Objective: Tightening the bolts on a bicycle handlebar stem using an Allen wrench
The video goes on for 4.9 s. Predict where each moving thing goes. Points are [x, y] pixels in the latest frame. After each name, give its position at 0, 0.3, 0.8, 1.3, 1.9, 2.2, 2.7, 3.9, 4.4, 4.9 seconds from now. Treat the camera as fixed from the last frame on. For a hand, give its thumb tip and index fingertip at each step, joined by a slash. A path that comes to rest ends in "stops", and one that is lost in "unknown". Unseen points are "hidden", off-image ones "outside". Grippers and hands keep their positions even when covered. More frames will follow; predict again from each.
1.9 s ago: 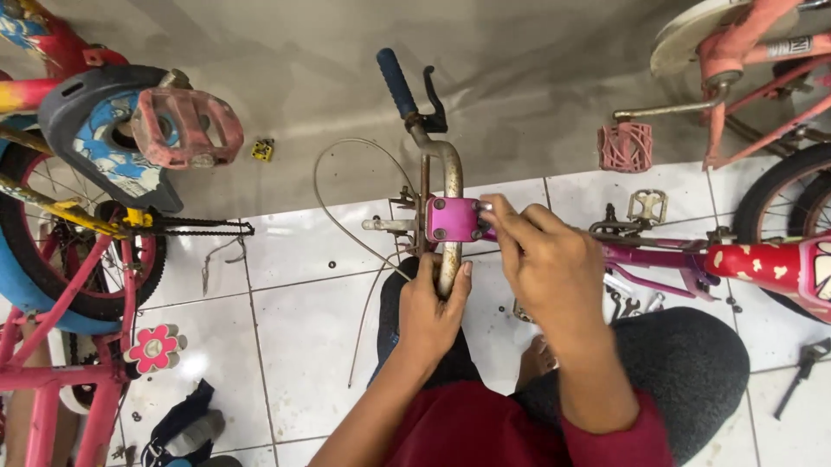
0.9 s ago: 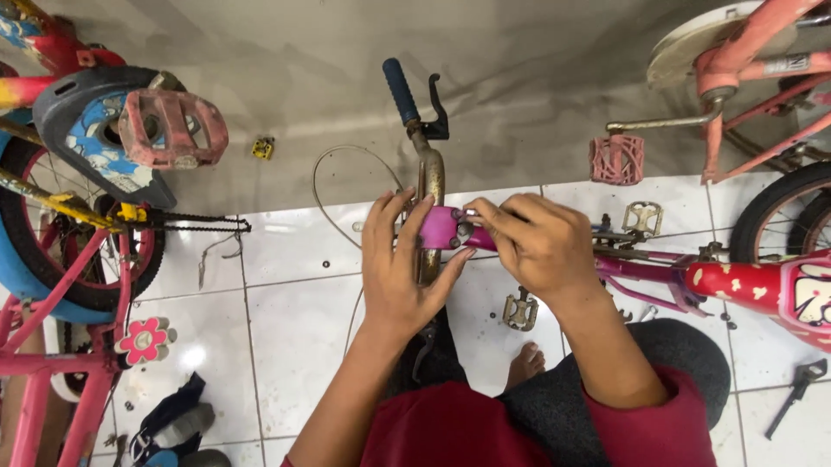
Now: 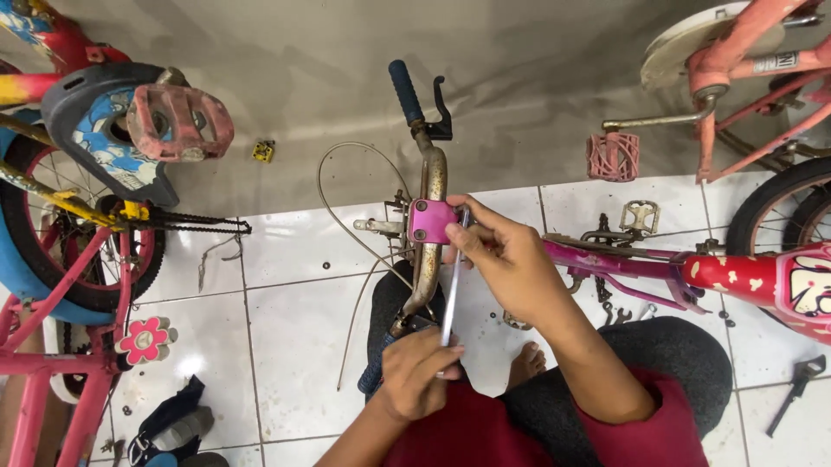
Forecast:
long silver Allen wrench: [453, 288] [399, 255] [426, 132] [491, 167] [471, 241] [404, 258] [467, 171] [500, 268] [364, 182] [455, 153]
left hand: [461, 360]/[457, 349] [337, 303]/[351, 279] [420, 98]/[421, 96] [522, 130]/[526, 123] [499, 279]/[501, 271] [403, 277]/[418, 266] [465, 197]/[481, 167] [501, 233]/[483, 230] [413, 193]/[418, 185] [460, 203]/[449, 174]
right hand: [450, 238]/[447, 199] [454, 223]/[440, 198] [447, 222]/[444, 207] [454, 236]/[455, 206] [452, 231]/[447, 203] [450, 239]/[448, 201] [456, 238]/[449, 229] [460, 250]/[455, 233] [451, 237]/[449, 200] [457, 233]/[450, 213]

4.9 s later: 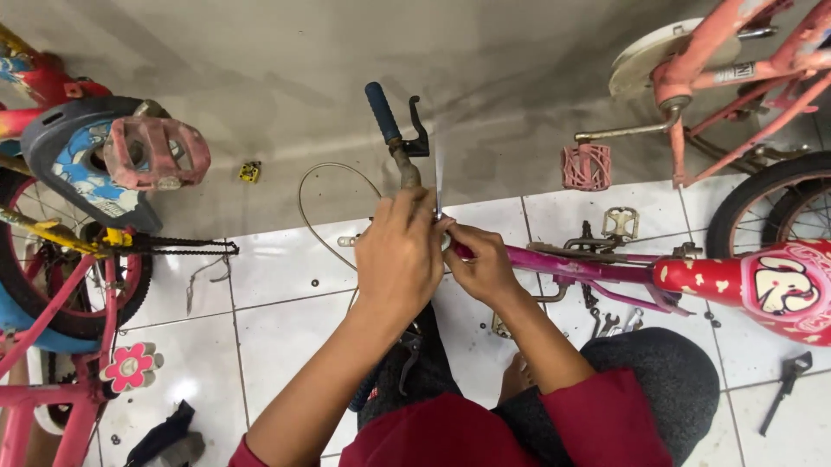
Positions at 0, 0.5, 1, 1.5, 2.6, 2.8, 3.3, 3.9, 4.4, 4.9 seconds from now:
long silver Allen wrench: [439, 171] [514, 191] [529, 240] [529, 225] [504, 184] [505, 183] [504, 232] [516, 240] [505, 254] [476, 319]
left hand: [444, 220]/[433, 192] [449, 225]/[463, 206] [527, 232]/[496, 234] [488, 227]/[494, 216] [442, 251]/[417, 203] [440, 249]/[416, 206] [416, 248]/[414, 209] [416, 247]/[415, 213] [415, 245]/[415, 214] [412, 242]/[402, 221]
right hand: [446, 248]/[438, 229] [441, 243]/[446, 253] [446, 247]/[447, 245] [453, 246]/[450, 233] [464, 249]/[468, 246] [434, 229]/[433, 205] [465, 219]/[459, 215] [441, 246]/[436, 241] [447, 239]/[443, 244] [458, 279]/[450, 238]

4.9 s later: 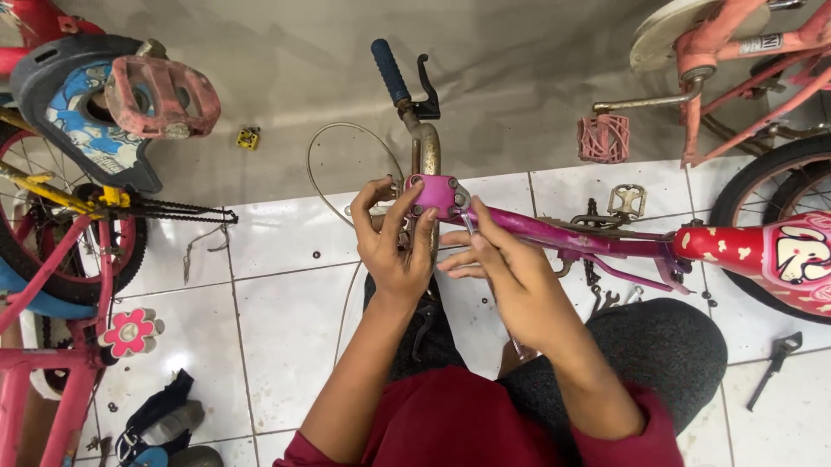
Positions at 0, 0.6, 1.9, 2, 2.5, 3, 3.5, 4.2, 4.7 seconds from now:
long silver Allen wrench: [493, 285] [406, 229] [452, 297] [419, 295] [360, 167] [496, 203] [399, 288] [451, 122] [501, 134]
left hand: [430, 203]/[420, 181] [412, 194]/[389, 172] [423, 209]/[398, 185] [423, 212]/[398, 187] [418, 215]/[391, 190] [415, 206]/[392, 184] [423, 211]/[395, 184] [420, 207]/[394, 185] [423, 201]/[399, 179]
right hand: [480, 241]/[469, 200] [384, 265]/[362, 210] [427, 318]/[425, 285] [398, 294]/[385, 267] [376, 170]/[367, 193] [533, 192]/[520, 186] [398, 278]/[397, 269] [453, 144]/[468, 127] [502, 141]/[475, 141]

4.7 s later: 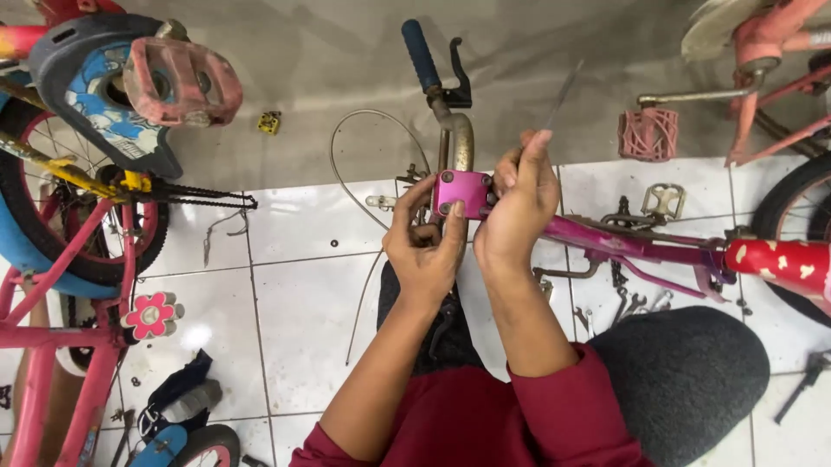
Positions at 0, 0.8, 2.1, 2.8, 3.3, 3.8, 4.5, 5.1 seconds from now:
long silver Allen wrench: [545, 130] [529, 131] [481, 111] [513, 151] [517, 161] [497, 138] [490, 112] [503, 120]
metal handlebar with blue grips: [461, 195] [452, 199] [458, 196] [466, 204] [461, 211] [452, 210] [460, 198] [470, 197]
left hand: [456, 203]/[430, 177] [449, 260]/[449, 280] [457, 270]/[437, 281] [457, 277]/[438, 284] [431, 163]/[427, 200] [425, 167]/[420, 189] [401, 158]/[417, 171] [441, 159]/[420, 167]
right hand: [551, 140]/[517, 138] [522, 130]/[504, 154] [499, 139]/[467, 165] [510, 169]/[494, 202] [541, 161]/[488, 144] [517, 173]/[466, 128] [513, 148]/[475, 165] [519, 151]/[491, 183]

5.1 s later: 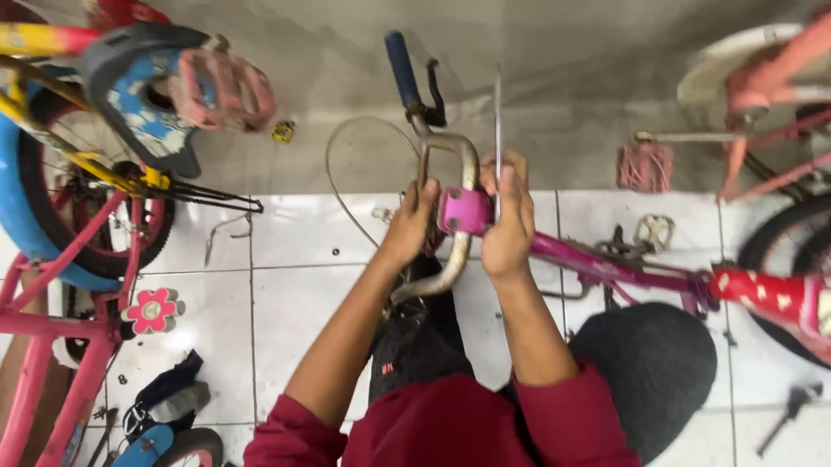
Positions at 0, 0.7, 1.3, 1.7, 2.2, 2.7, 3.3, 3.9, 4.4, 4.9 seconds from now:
long silver Allen wrench: [499, 143] [473, 92] [389, 110] [396, 99] [408, 94] [361, 144] [487, 282] [481, 281] [487, 289] [496, 289]
left hand: [442, 174]/[422, 180] [433, 170]/[429, 186] [434, 181]/[436, 205] [430, 184]/[439, 200] [430, 188]/[433, 199] [427, 193]/[436, 202] [426, 189]/[412, 191] [408, 183]/[371, 174] [426, 171]/[363, 153] [407, 183]/[359, 157]
right hand: [511, 171]/[485, 198] [475, 133]/[457, 156] [415, 144]/[418, 175] [431, 140]/[415, 166] [420, 103]/[419, 153] [384, 158]/[394, 174] [454, 274]/[457, 252] [443, 251]/[452, 243] [450, 251]/[452, 239] [461, 247]/[458, 236]

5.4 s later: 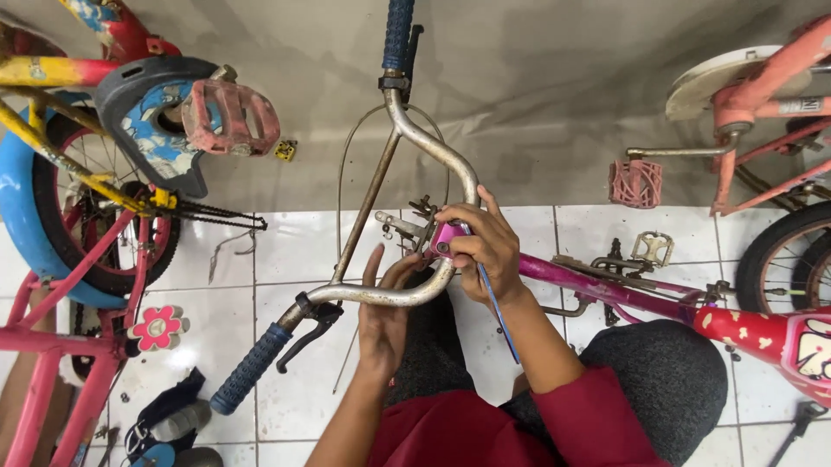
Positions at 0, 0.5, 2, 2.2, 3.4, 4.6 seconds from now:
long silver Allen wrench: [493, 298] [498, 293] [506, 279] [508, 290] [463, 349] [395, 189]
metal handlebar with blue grips: [461, 236] [464, 243] [461, 229] [458, 237] [464, 255] [464, 255]
left hand: [372, 319]/[380, 245] [387, 279]/[411, 261] [468, 266]/[429, 207] [463, 266]/[420, 210] [438, 294]/[426, 240] [386, 175]/[410, 161]
right hand: [457, 267]/[453, 253] [478, 268]/[470, 241] [470, 263]/[451, 208] [466, 270]/[449, 227] [435, 269]/[439, 243] [439, 260]/[445, 241]

